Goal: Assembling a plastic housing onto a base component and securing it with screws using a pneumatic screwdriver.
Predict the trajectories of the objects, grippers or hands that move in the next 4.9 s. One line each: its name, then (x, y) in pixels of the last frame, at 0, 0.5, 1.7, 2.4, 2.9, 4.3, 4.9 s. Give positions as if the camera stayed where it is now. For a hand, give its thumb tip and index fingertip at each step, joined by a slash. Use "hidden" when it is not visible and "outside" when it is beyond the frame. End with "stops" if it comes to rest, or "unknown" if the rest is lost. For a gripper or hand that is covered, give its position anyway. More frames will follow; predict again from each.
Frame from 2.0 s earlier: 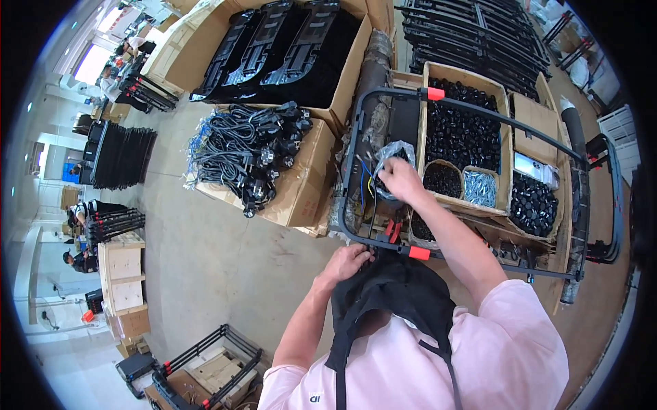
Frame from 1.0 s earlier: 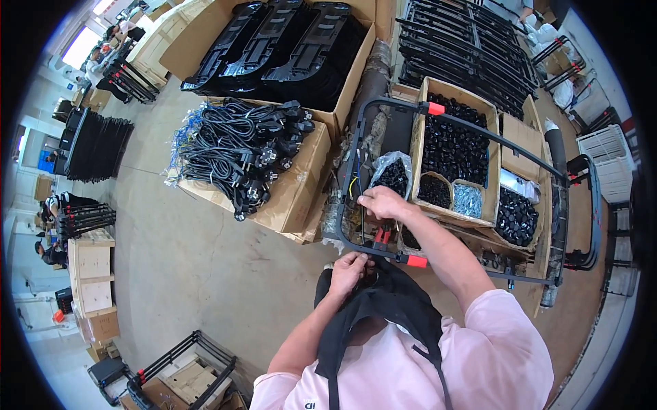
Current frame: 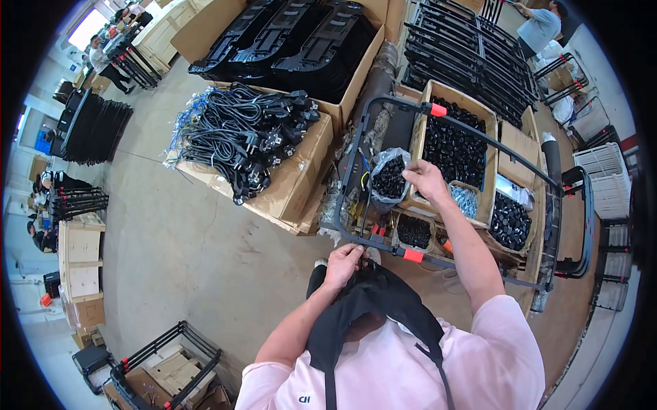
black power cord with plug: (362, 231) (364, 234) (353, 252) (349, 254) (348, 253) (362, 258) (357, 258)
small black cord clip: (407, 171) (383, 273) (350, 253) (349, 254) (348, 253) (357, 265) (356, 267)
red-handled pliers: (378, 230) (378, 230) hidden hidden hidden (388, 231) (366, 284)
left hand: (360, 248)/(365, 252) (359, 248)/(361, 254) (349, 260)/(350, 256) (347, 260)/(351, 255) (348, 258)/(352, 258) (350, 266)/(353, 268) (352, 268)/(358, 269)
right hand: (405, 175)/(406, 174) (388, 266)/(384, 268) (355, 252)/(349, 246) (356, 255)/(353, 248) (353, 256)/(349, 252) (386, 232)/(388, 237) (365, 299)/(375, 286)

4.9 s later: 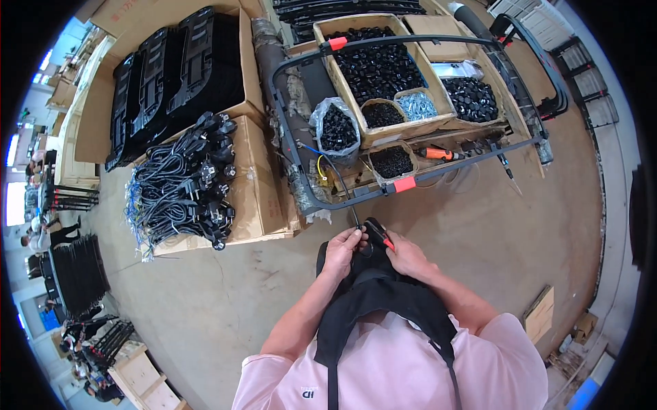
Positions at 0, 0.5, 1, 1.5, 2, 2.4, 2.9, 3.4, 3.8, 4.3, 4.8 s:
black power cord with plug: (357, 220) (354, 219) (346, 217) (349, 217) (352, 210) (349, 206) stops
small black cord clip: (362, 229) (359, 226) (353, 224) (358, 223) (354, 212) (351, 208) (351, 209) (350, 209) (350, 208) hidden hidden
red-handled pliers: (382, 237) (380, 238) (374, 237) (380, 238) (369, 238) (361, 233) (363, 234) (362, 231) (358, 234) (361, 231) (364, 232)
left hand: (358, 232)/(364, 229) (357, 228)/(362, 228) (351, 226)/(354, 224) (347, 216)/(353, 220) (337, 186)/(325, 192) (349, 178)/(337, 182) (348, 179)/(338, 182) (347, 177)/(336, 181) (345, 177)/(334, 182) (344, 176)/(333, 180) (340, 175)/(329, 182)
right hand: (390, 250)/(390, 233) (393, 248)/(386, 222) (388, 250)/(378, 221) (389, 256)/(379, 221) (374, 255)/(369, 222) (364, 250)/(362, 220) (364, 245)/(363, 219) (355, 246)/(356, 222) (354, 246)/(357, 221) (357, 246)/(359, 217) (362, 252)/(356, 217)

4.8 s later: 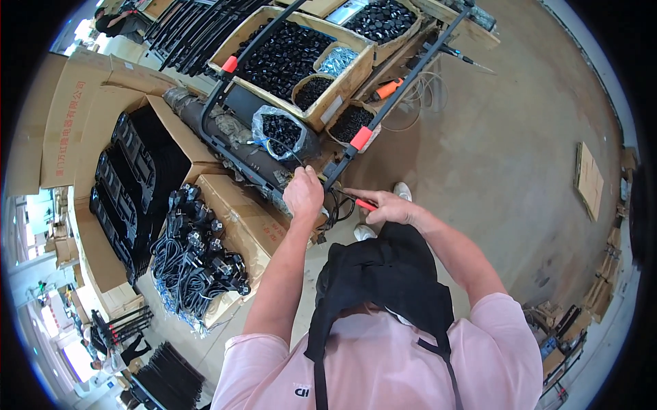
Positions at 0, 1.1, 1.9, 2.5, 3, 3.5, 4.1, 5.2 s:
black power cord with plug: (332, 191) (316, 172) (311, 161) (343, 193) stops
red-handled pliers: (361, 203) (340, 174) (336, 175) stops
black vented plastic housing: hidden hidden hidden (99, 242) (109, 232) (77, 227) (244, 144) (255, 150)
left hand: (309, 167)/(306, 179) (313, 166)/(314, 182) (322, 167)/(317, 176) (134, 197)/(124, 202) (126, 240)/(122, 245) (75, 256)/(76, 246) (259, 190)/(253, 188) (289, 197)/(273, 196)
right hand: (371, 222)/(348, 194) (343, 179)/(348, 178) (347, 171)/(344, 159) (390, 173)/(387, 166) (415, 174)/(415, 169) (359, 139)/(355, 129) (278, 137)/(280, 136) (283, 154)/(291, 154)

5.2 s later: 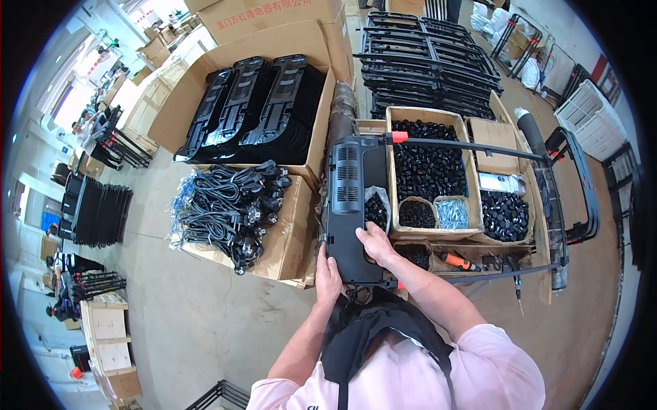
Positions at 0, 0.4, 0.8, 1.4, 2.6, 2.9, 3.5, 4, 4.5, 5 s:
handful of black screws: hidden hidden hidden hidden (402, 263) (402, 263) (411, 257) (419, 253) (408, 259) (377, 256)
orange pneumatic screwdriver: (459, 261) (459, 261) (459, 261) (459, 261) (459, 261) (471, 268) (479, 317) (498, 306) (475, 265) (437, 246)
left hand: (332, 258)/(324, 243) (327, 258)/(320, 244) (404, 244)/(405, 239) (397, 270)/(408, 268) (411, 259)/(407, 264) (412, 257)/(410, 265) (423, 246)/(418, 255) (427, 236)/(427, 245) (403, 240)/(410, 245) (369, 237)/(380, 239)
right hand: (359, 229)/(362, 234) (358, 232)/(362, 229) (471, 245)/(465, 241) (458, 323)/(453, 321) (450, 255)/(448, 262) (465, 262)/(462, 259) (466, 312)/(476, 305) (475, 301)/(494, 285) (453, 272)/(466, 246) (418, 256)/(425, 228)

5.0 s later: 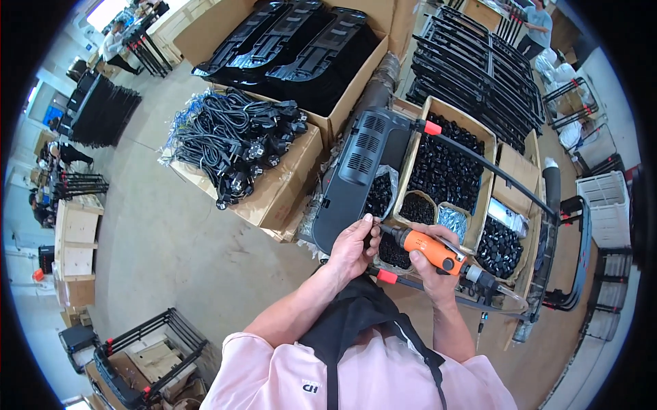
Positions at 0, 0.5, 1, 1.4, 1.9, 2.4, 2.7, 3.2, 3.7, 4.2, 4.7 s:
handful of black screws: (369, 238) (360, 216) (361, 221) (360, 221) (366, 223) (366, 234) (371, 246) (377, 271) (370, 279) (359, 290) (352, 298)
orange pneumatic screwdriver: (435, 253) (385, 169) (365, 154) (360, 157) (356, 156) (382, 166) (420, 210) (445, 267) (427, 297) (398, 299) (391, 288)
left hand: (368, 216)/(378, 221) (357, 198)/(368, 200) (360, 205)/(370, 206) (357, 202)/(371, 205) (367, 206)/(376, 210) (368, 214)/(379, 215) (378, 226)/(387, 228) (376, 250)/(383, 257) (367, 257)/(377, 261) (358, 274)/(370, 275) (352, 281)/(361, 288)
right hand: (412, 255)/(430, 230) (368, 177)/(384, 152) (351, 165)/(364, 143) (348, 168)/(355, 149) (345, 170)/(349, 150) (364, 175)/(377, 148) (401, 215)/(420, 186) (428, 268)/(442, 243) (408, 295)/(422, 270) (385, 299)/(400, 275) (378, 288)/(391, 266)

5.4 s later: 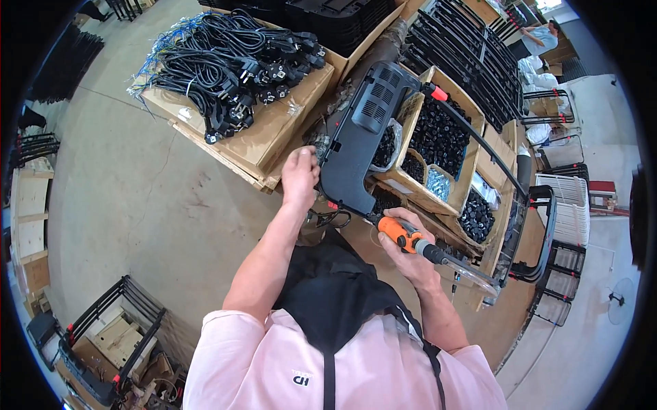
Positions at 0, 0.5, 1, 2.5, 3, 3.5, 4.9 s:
orange pneumatic screwdriver: (401, 235) (412, 228) (408, 224) (423, 202) (424, 198) (425, 215) (431, 204)
left hand: (308, 151)/(316, 152) (365, 165)/(366, 166) (370, 191)/(374, 192) (377, 187)/(382, 188) (384, 183)/(392, 182) (390, 179)/(398, 178) (355, 213)/(366, 208)
right hand: (383, 238)/(391, 214) (391, 231)/(400, 207) (390, 229)/(398, 203) (403, 208)/(414, 183) (406, 202)/(420, 179) (406, 217)/(421, 191) (414, 206)/(425, 182)

